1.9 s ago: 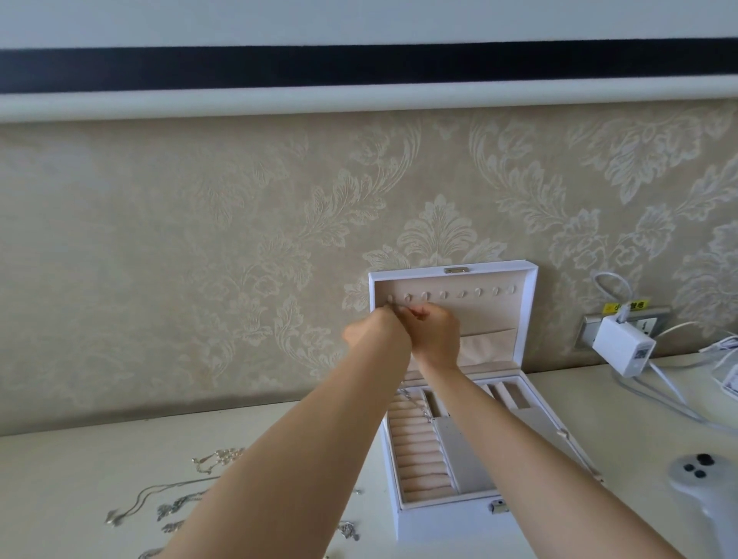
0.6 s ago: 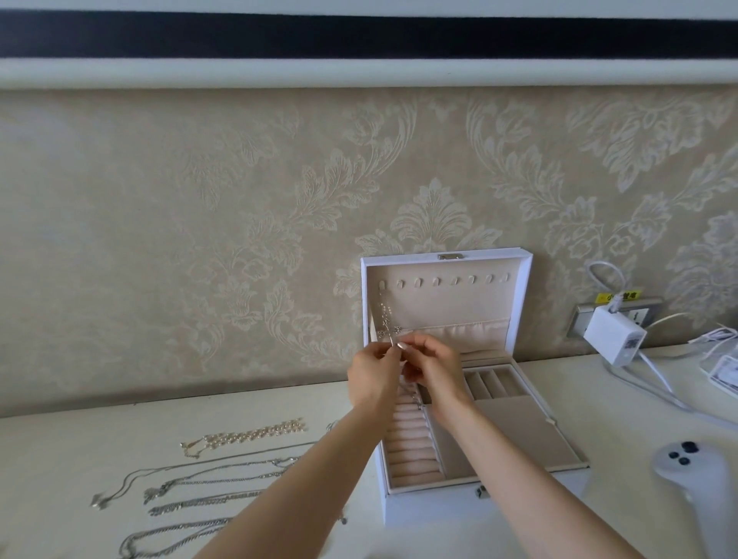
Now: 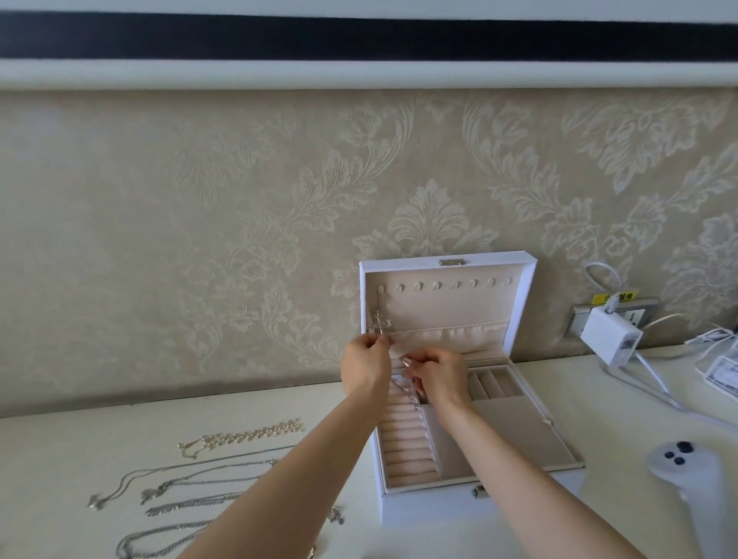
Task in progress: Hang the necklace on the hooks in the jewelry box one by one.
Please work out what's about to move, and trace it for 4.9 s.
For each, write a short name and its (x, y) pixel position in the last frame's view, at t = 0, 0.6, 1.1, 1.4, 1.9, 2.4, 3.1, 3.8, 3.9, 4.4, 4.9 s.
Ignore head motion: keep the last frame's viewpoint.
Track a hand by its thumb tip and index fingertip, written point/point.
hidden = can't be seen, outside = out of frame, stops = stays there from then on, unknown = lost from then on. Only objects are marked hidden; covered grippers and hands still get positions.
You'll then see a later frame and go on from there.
delicate chain necklace with small charms: (385, 337) (392, 325) (388, 325) (385, 321) (378, 329) (386, 330) (400, 319) (390, 323) (386, 328) (388, 323) (398, 317)
left hand: (379, 336)/(392, 339) (385, 330)/(391, 331) (384, 333)/(390, 332) (381, 328)/(390, 332) (377, 334)/(383, 335) (373, 362)/(372, 352) (384, 405)/(390, 365) (385, 374)/(387, 331) (383, 374)/(383, 335) (382, 367)/(392, 334) (390, 366)/(404, 330)
right hand: (410, 366)/(404, 364) (424, 337)/(420, 341) (434, 332)/(436, 337) (450, 324)/(448, 333) (389, 353)/(383, 352) (425, 386)/(417, 371) (452, 279)/(447, 272) (395, 338)/(394, 328) (392, 333)/(391, 330) (402, 327)/(401, 316) (435, 290)/(439, 281)

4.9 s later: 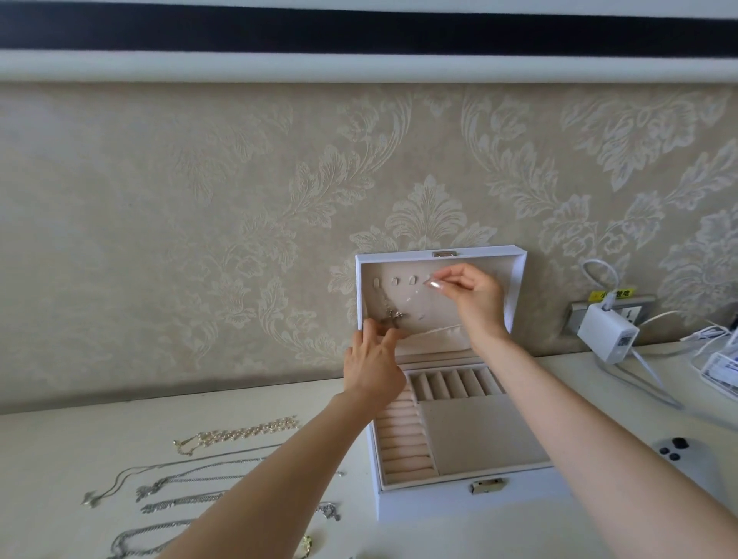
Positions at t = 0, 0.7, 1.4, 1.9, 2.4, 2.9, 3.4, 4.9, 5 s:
delicate chain necklace with small charms: (395, 313) (375, 321) stops
gold and pearl necklace: (238, 433) (238, 433) (238, 433) (238, 433) (293, 422) (348, 416) (390, 351) (430, 401) (419, 396)
left hand: (387, 362)/(401, 327) (370, 369)/(382, 360) (370, 442)/(364, 437) (278, 411)/(270, 395) (307, 403)/(292, 399) (367, 374)/(352, 377) (372, 332)/(365, 351) (407, 347)/(403, 343) (392, 327)/(392, 333)
right hand: (433, 286)/(437, 278) (436, 339)/(421, 334) (427, 404)/(412, 396) (409, 407)/(394, 400) (380, 401)/(362, 401) (350, 401)/(348, 383) (408, 354)/(406, 350) (406, 333)/(408, 336) (409, 328)/(413, 328)

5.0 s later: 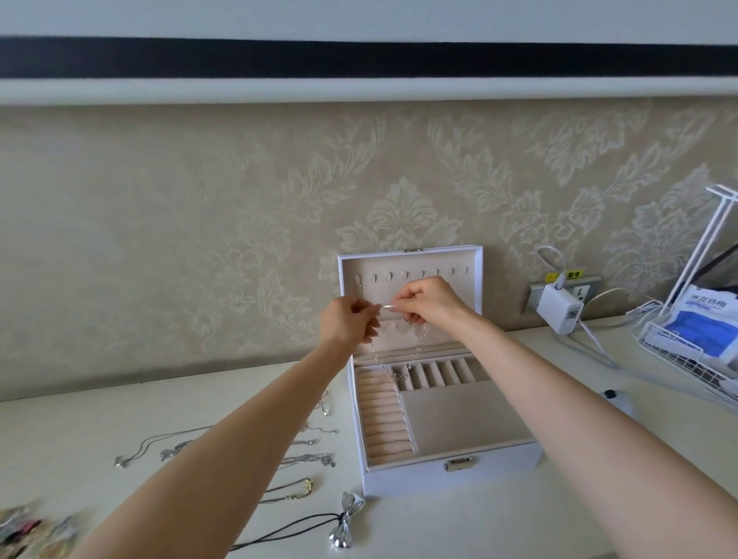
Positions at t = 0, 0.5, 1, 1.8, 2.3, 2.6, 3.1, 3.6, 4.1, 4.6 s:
gold and pearl necklace: (398, 363) (387, 334) (393, 339) (387, 322) (394, 307) (376, 300) stops
thin silver necklace with bow pendant: (187, 432) (187, 432) (187, 432) (187, 432) (187, 432) (187, 432) (187, 432) (311, 369) (344, 343) (359, 331)
left hand: (374, 308)/(374, 313) (358, 275)/(366, 296) (371, 288)/(371, 305) (363, 340)/(370, 323) (379, 351)/(384, 326) (374, 345)/(385, 321) (316, 401)/(300, 391) (331, 359)/(320, 366) (356, 337)/(354, 330) (374, 318)/(368, 308)
right hand: (389, 308)/(392, 308) (381, 269)/(387, 276) (375, 282)/(385, 293) (383, 343)/(384, 334) (414, 307)/(409, 292) (420, 315)/(398, 316) (382, 349)/(366, 349) (365, 359)/(351, 359) (355, 347)/(350, 332) (372, 331)/(364, 326)

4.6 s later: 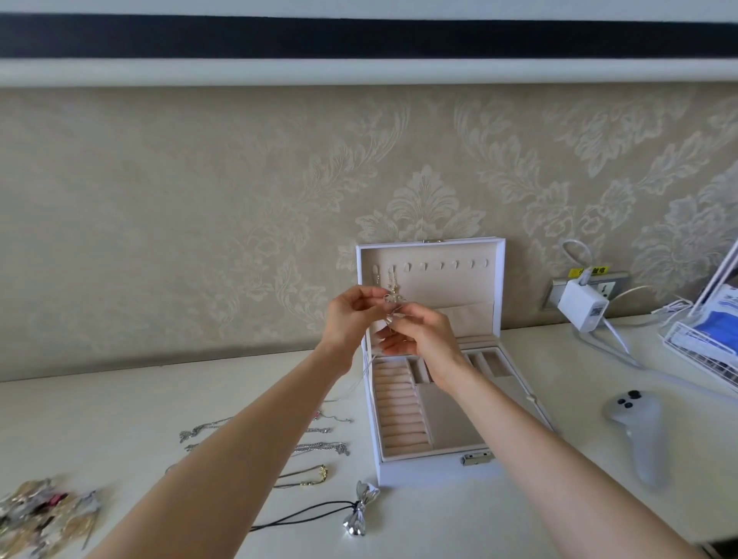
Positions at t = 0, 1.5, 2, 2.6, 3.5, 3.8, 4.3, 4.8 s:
thin silver necklace with bow pendant: (386, 319) (405, 270) (403, 266) (414, 298) (423, 292) (420, 292) stops
left hand: (393, 309)/(387, 299) (406, 278)/(408, 292) (401, 275)/(403, 291) (409, 324)/(417, 337) (407, 337)/(421, 306) (410, 339)/(419, 313) (389, 326)/(399, 307) (339, 423)/(333, 401)
right hand: (389, 322)/(382, 317) (407, 255)/(411, 259) (406, 261)/(425, 264) (411, 280)/(411, 306) (458, 273)/(455, 274) (441, 261)/(440, 264) (446, 318)/(436, 314) (403, 351)/(396, 352)

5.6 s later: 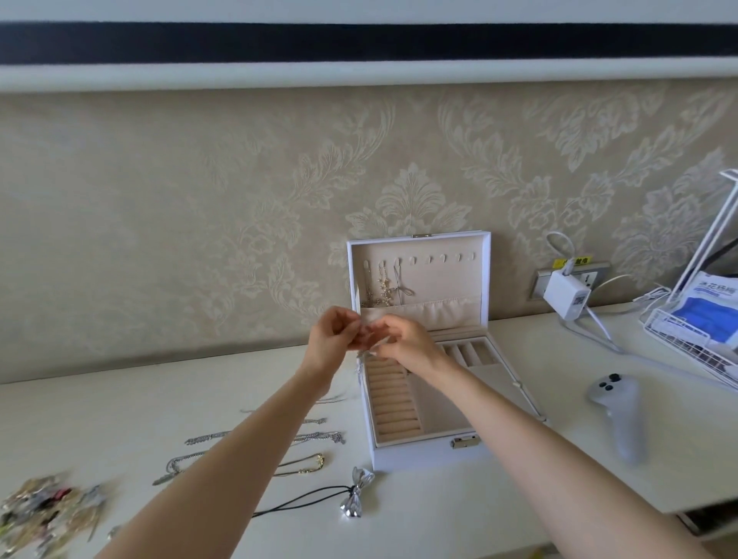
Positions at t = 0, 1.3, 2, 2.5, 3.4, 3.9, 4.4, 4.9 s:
silver necklace with pink pendant: (363, 352) (413, 307) (412, 323) (395, 310) (411, 318) (409, 320) (417, 308) (428, 299)
left hand: (354, 327)/(357, 323) (385, 277)/(384, 278) (384, 305)/(382, 319) (367, 279)/(367, 275) (397, 308)/(400, 304) (400, 318)/(407, 305) (412, 298)/(410, 298) (410, 287)/(412, 281)
right hand: (373, 353)/(362, 335) (398, 294)/(397, 289) (409, 271)/(414, 288) (415, 309)/(412, 319) (420, 298)/(418, 306) (401, 301)/(403, 303) (408, 288)/(412, 296) (412, 296)/(420, 293)

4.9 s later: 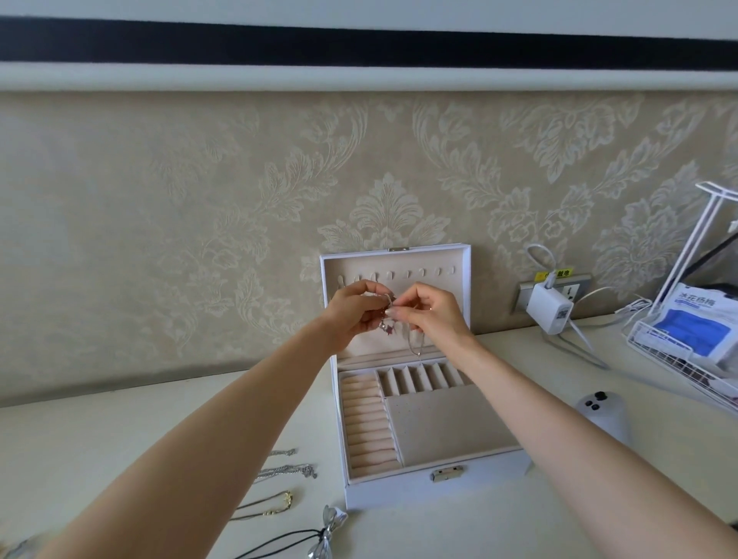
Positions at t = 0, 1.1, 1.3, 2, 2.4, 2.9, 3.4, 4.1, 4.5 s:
silver necklace with pink pendant: (398, 324) (396, 303) (398, 300) (397, 298) (395, 298) (395, 303) (399, 292) (394, 297) (394, 297)
left hand: (386, 304)/(389, 298) (381, 272)/(379, 271) (375, 266)/(372, 266) (382, 281)/(374, 288) (385, 307)/(384, 299) (378, 344)/(389, 317) (390, 356)/(394, 331) (333, 333)/(337, 326) (292, 441)/(286, 428)
right hand: (388, 314)/(396, 310) (398, 283)/(398, 280) (395, 272)/(400, 273) (392, 276)/(404, 282) (395, 303)/(400, 296) (410, 342)/(406, 329) (419, 278)/(410, 271) (403, 334)/(389, 333) (350, 382)/(337, 383)

